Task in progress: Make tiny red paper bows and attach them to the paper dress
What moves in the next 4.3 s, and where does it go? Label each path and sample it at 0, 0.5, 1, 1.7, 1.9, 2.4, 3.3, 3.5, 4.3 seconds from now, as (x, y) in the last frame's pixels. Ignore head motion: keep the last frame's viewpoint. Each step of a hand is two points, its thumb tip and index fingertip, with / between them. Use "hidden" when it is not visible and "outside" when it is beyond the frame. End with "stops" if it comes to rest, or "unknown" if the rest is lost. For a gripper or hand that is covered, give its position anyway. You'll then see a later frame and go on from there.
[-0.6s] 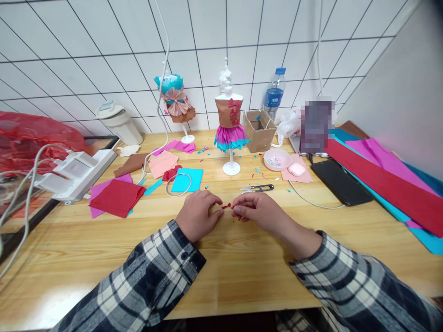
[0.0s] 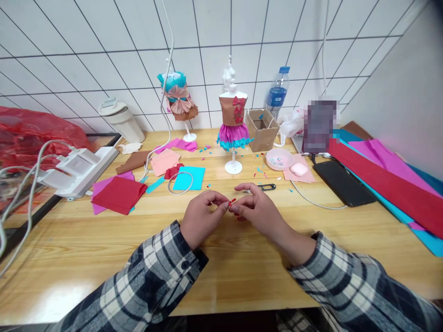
right hand: (230, 207)/(236, 193) (231, 204)/(234, 202) (230, 204)/(235, 205) stops

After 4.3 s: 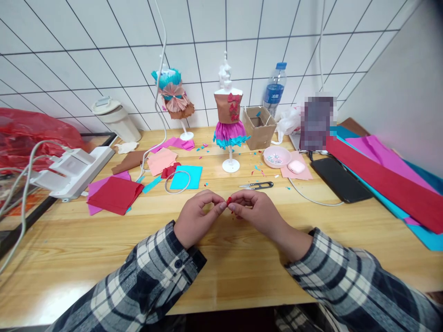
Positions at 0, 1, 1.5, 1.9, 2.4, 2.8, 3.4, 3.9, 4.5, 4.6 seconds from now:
tiny red paper bow: (229, 200) (228, 204) (225, 203) (229, 211) (226, 198) (230, 205) (228, 203) (226, 203) (223, 198) (223, 198)
black thread snips: (258, 185) (258, 185) (258, 185) (258, 185) (258, 185) (258, 185) (258, 185) (250, 187) (228, 202) (229, 202)
left hand: (227, 203)/(225, 208) (227, 206)/(225, 210) (226, 203)/(227, 207) (231, 207)/(230, 214) (227, 202)/(234, 201) (228, 210)/(228, 211) (230, 209)/(231, 204) (225, 204)/(225, 206) (225, 201)/(222, 202) (225, 202)/(223, 203)
right hand: (228, 206)/(228, 204) (229, 208)/(229, 208) (246, 194)/(232, 189) (231, 205)/(232, 207) (235, 204)/(230, 203) (226, 214)/(224, 205) (231, 204)/(229, 204) (253, 187)/(249, 184) (234, 202)/(234, 206) (233, 202)/(233, 207)

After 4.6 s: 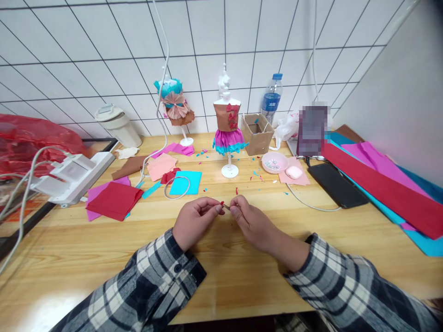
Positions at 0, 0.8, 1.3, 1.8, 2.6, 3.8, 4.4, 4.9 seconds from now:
tiny red paper bow: (222, 204) (224, 207) (225, 207) (225, 207) (225, 213) (230, 210) (229, 209) (228, 207)
black thread snips: (228, 207) (228, 209) (228, 209) (228, 209) (232, 201) (256, 193) stops
left hand: (224, 207)/(222, 208) (226, 210)/(224, 213) (227, 210)/(225, 212) (227, 210)/(225, 212) (228, 209)/(226, 211) (230, 215)/(229, 208) (229, 211)/(225, 210) (229, 209)/(224, 209)
right hand: (232, 207)/(232, 212) (228, 210)/(231, 211) (228, 210)/(232, 212) (229, 210)/(232, 213) (234, 202)/(237, 205) (232, 210)/(231, 210) (230, 211)/(231, 212) (230, 211)/(229, 209)

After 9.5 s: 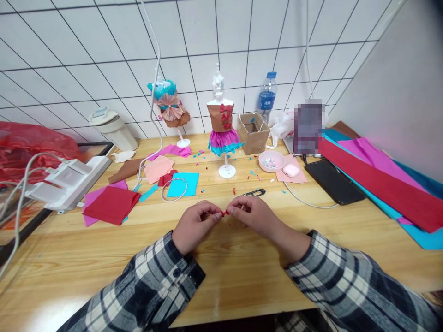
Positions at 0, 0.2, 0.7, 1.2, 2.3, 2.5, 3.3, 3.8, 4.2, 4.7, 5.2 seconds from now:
left hand: (223, 214)/(221, 218) (221, 211)/(220, 215) (223, 212)/(221, 215) (224, 213)/(223, 216) (225, 211)/(223, 209) (225, 210)/(222, 212) (224, 211)/(223, 213) (224, 214)/(221, 218) (224, 214)/(221, 219) (225, 218)/(223, 222) (225, 212)/(223, 213)
right hand: (229, 211)/(229, 214) (229, 213)/(230, 215) (229, 210)/(225, 205) (227, 211)/(229, 213) (227, 209)/(227, 211) (226, 210)/(227, 212) (226, 211)/(228, 213) (225, 212)/(225, 209) (228, 210)/(225, 206) (227, 216)/(227, 217) (227, 211)/(230, 213)

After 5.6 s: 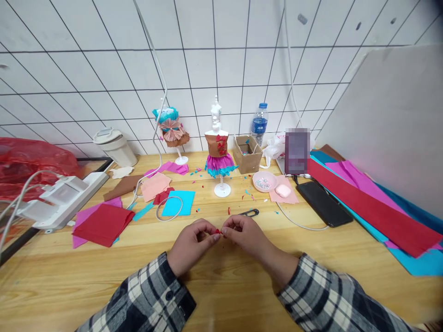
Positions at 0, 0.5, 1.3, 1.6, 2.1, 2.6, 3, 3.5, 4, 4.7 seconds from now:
left hand: (221, 234)/(217, 238) (220, 237)/(219, 240) (219, 234)/(218, 236) (218, 234)/(216, 237) (219, 236)/(218, 230) (219, 235)/(217, 235) (217, 235)/(215, 237) (218, 233)/(216, 227) (216, 234)/(214, 238) (203, 237)/(208, 238)
right hand: (222, 232)/(223, 234) (225, 231)/(227, 234) (220, 234)/(220, 233) (221, 236)/(221, 235) (223, 231)/(224, 233) (222, 232)/(222, 234) (219, 234)/(220, 235) (223, 230)/(222, 232) (221, 235)/(220, 231) (220, 240)/(220, 223)

